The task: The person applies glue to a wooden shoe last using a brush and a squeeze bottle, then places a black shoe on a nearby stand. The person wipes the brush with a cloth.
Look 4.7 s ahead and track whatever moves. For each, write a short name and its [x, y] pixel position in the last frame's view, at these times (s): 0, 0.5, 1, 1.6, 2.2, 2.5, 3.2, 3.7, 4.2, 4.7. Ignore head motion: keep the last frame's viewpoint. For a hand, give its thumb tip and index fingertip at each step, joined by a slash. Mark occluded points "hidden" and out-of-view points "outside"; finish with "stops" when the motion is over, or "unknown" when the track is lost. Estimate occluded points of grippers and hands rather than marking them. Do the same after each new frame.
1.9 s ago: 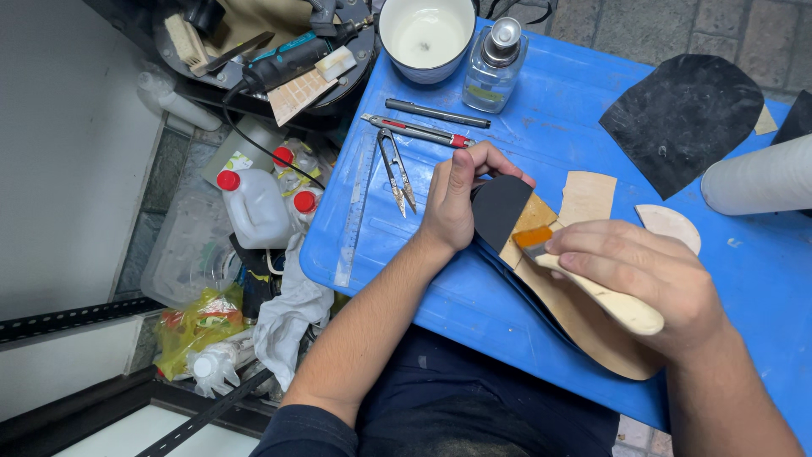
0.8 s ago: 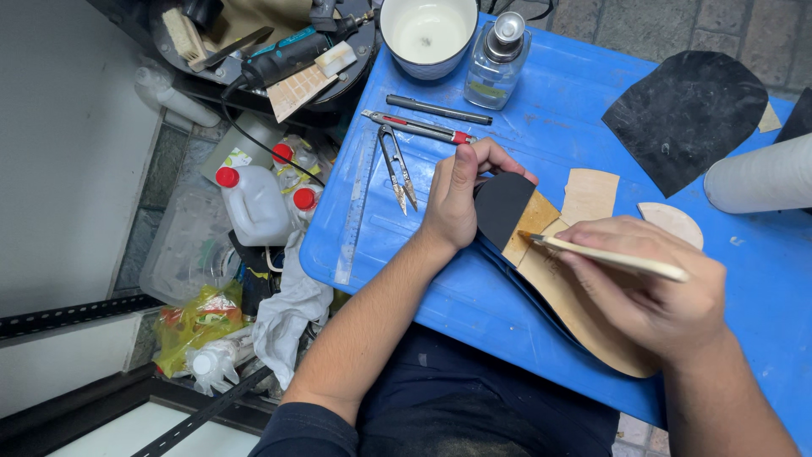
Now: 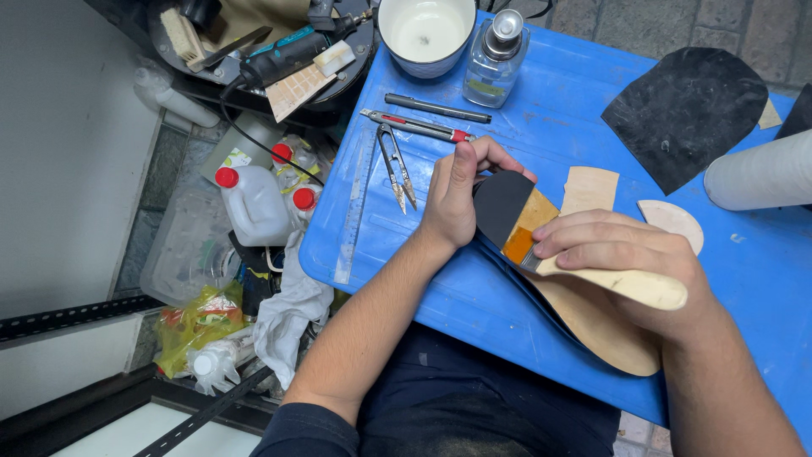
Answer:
black shoe with tan sole: [561, 284] [561, 283] [567, 299] [563, 286] [560, 285] [560, 283] [567, 274] stops
flat brush with wooden handle: [594, 274] [609, 274] [610, 285] [616, 275] [588, 273] [591, 272] [640, 223] [623, 214] [634, 214] [601, 234]
right hand: [578, 279]/[568, 263] [587, 275]/[575, 262] [585, 284]/[574, 277] [583, 275]/[576, 264] [572, 279]/[563, 262] [566, 276]/[563, 260] [609, 225]/[606, 218] [589, 213]/[593, 206] [625, 223]/[606, 211] [576, 226]/[583, 211]

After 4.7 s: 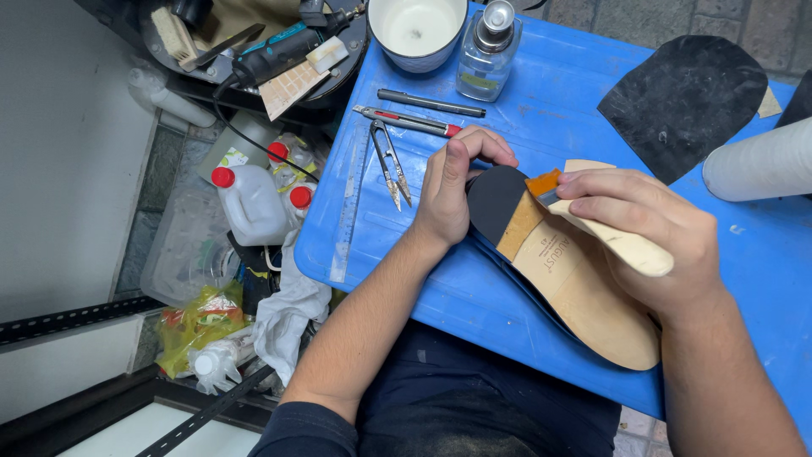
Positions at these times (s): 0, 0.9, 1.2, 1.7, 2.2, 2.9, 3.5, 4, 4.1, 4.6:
black shoe with tan sole: [561, 267] [563, 269] [562, 268] [562, 268] [559, 270] [559, 286] [561, 281] [555, 276] [552, 284] [552, 274]
flat brush with wooden handle: [596, 228] [611, 237] [622, 222] [623, 226] [616, 253] [607, 270] [612, 267] [594, 263] [576, 275] [587, 283]
right hand: [571, 220]/[578, 205] [586, 245]/[578, 229] [603, 229]/[596, 214] [597, 224]/[589, 212] [580, 260]/[575, 244] [573, 273]/[566, 262] [573, 271]/[575, 256] [568, 267]/[564, 252] [559, 283]/[550, 265] [565, 285]/[557, 274]

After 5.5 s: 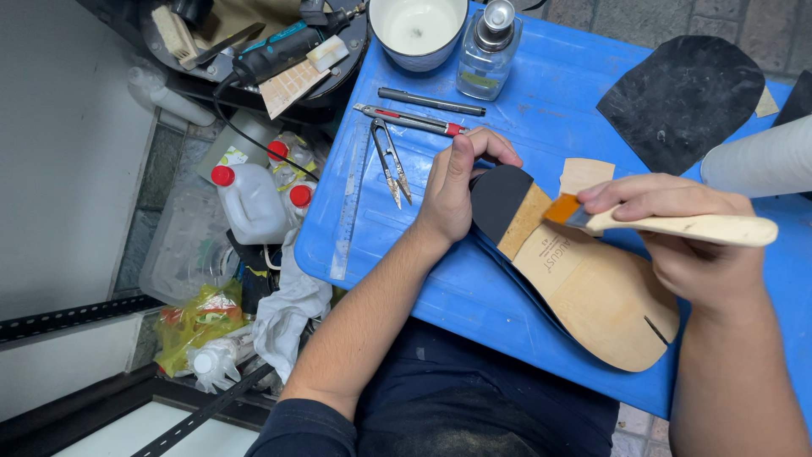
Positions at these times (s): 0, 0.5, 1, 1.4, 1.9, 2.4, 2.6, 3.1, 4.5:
black shoe with tan sole: [566, 269] [569, 270] [556, 282] [551, 288] [557, 289] [565, 284] [554, 286] [479, 240] [472, 172]
flat brush with wooden handle: [655, 222] [632, 234] [715, 242] [697, 250] [701, 248] [712, 245] [715, 253] [781, 263] outside
left hand: [455, 138]/[511, 169] [459, 138]/[515, 170] [496, 205]/[500, 195] [514, 275]/[508, 204] [526, 208]/[513, 199] [513, 265]/[515, 171] [489, 297]/[508, 181] [422, 272]/[396, 176] [423, 251]/[405, 183]
right hand: [614, 225]/[611, 215] [607, 248]/[601, 229] [710, 252]/[720, 253] [703, 261]/[711, 259] [681, 251]/[703, 251] [681, 244]/[707, 241] [683, 251]/[712, 250] [802, 288]/[800, 270] outside

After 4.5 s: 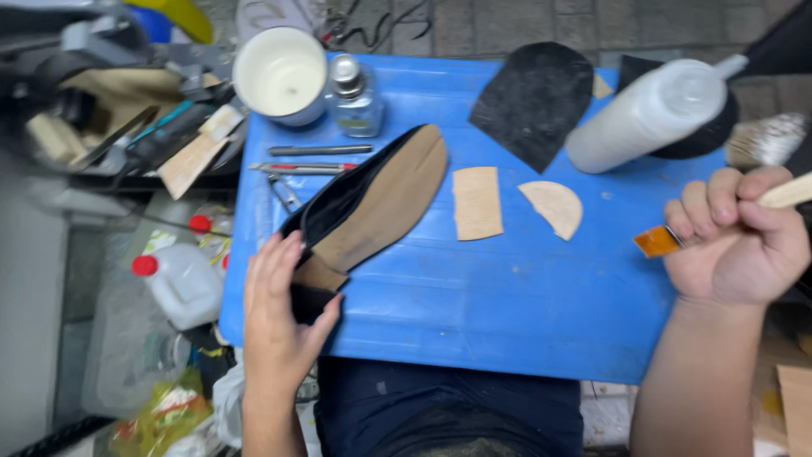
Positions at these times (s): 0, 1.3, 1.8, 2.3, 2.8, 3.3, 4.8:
black shoe with tan sole: [362, 216] [411, 204] [368, 216] [359, 232] [359, 232] [359, 232] [373, 220]
black shoe with tan sole: hidden hidden hidden [772, 303] [558, 284] [544, 306] [558, 321]
flat brush with wooden handle: [730, 213] hidden hidden hidden [726, 343] [739, 348] [597, 226]
left hand: [340, 296]/[295, 243] [410, 266]/[358, 178] [361, 260]/[311, 179] [477, 351]/[476, 260] [479, 328]/[451, 238] [378, 383]/[441, 261] [362, 275]/[321, 200]

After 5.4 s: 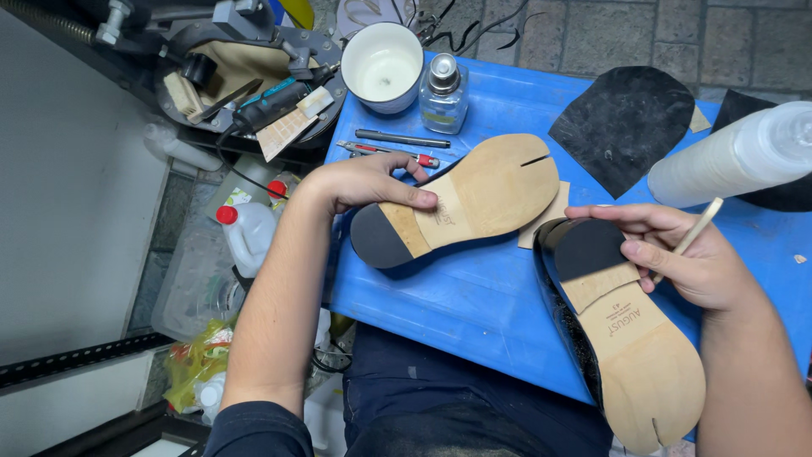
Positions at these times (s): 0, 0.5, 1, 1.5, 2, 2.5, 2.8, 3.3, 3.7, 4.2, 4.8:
black shoe with tan sole: [454, 203] [465, 226] [468, 246] [447, 194] [436, 161] stops
black shoe with tan sole: [617, 328] [628, 325] [623, 331] [621, 329] [624, 323] [620, 327] [610, 315] [569, 288] [569, 295] [572, 284] [551, 285]
flat brush with wooden handle: [685, 244] [694, 236] [692, 242] [692, 240] [708, 233] [649, 256] [622, 239] [793, 263] [693, 234] [679, 248] [637, 255]
white squeeze bottle: [736, 155] [736, 155] [736, 155] [736, 155] [736, 155] [736, 155] [736, 155] [736, 155] [737, 155] [720, 181] [706, 189]
left hand: [432, 203]/[425, 189] [439, 221]/[427, 183] [407, 345]/[425, 240] [375, 229]/[380, 195] [347, 150]/[339, 183] [378, 178]/[303, 157] [522, 312]/[521, 205] [506, 297]/[530, 204] [503, 309]/[524, 211] [514, 315]/[521, 204] [588, 236]/[575, 216]
right hand: [627, 243]/[598, 215] [633, 236]/[606, 211] [634, 240]/[606, 213] [631, 242]/[603, 213] [633, 244]/[615, 211] [612, 287]/[605, 238] [589, 279]/[584, 228] outside/[732, 211] [791, 183]/[660, 173] [795, 172]/[723, 154] [794, 207]/[676, 160]

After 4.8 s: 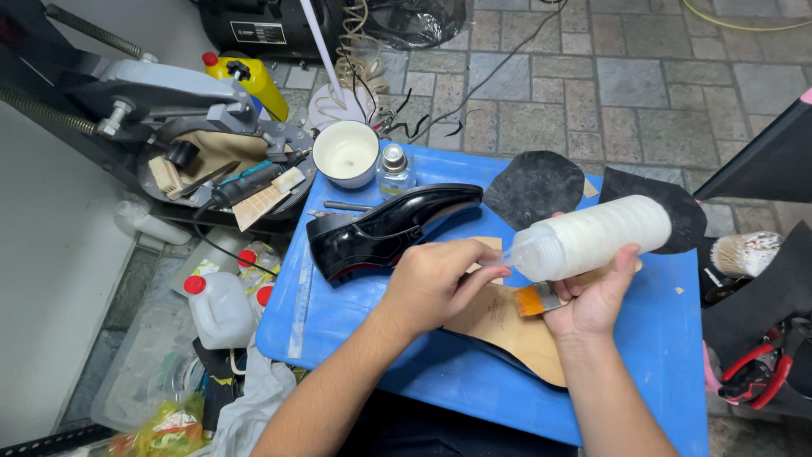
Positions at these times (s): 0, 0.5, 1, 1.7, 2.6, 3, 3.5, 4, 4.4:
flat brush with wooden handle: [556, 293] [554, 311] [535, 317] [533, 318] [545, 317] [547, 310] [549, 304] [612, 303] [649, 302]
white squeeze bottle: [591, 237] [593, 244] [565, 250] [560, 252] [581, 247] [582, 242] [586, 238] [627, 244] [671, 255]
left hand: [506, 274]/[495, 259] [472, 264]/[474, 252] [447, 260]/[449, 249] [441, 261]/[437, 246] [445, 268]/[447, 253] [456, 295]/[455, 282] [478, 295]/[475, 276] [455, 347]/[458, 257] [458, 341]/[459, 255]
right hand: [647, 247]/[572, 218] [599, 268]/[568, 229] [557, 271]/[556, 250] [548, 268]/[551, 248] [582, 261]/[565, 252] [596, 254]/[564, 254] [605, 256]/[567, 257] [663, 243]/[617, 236] [684, 267]/[612, 245]

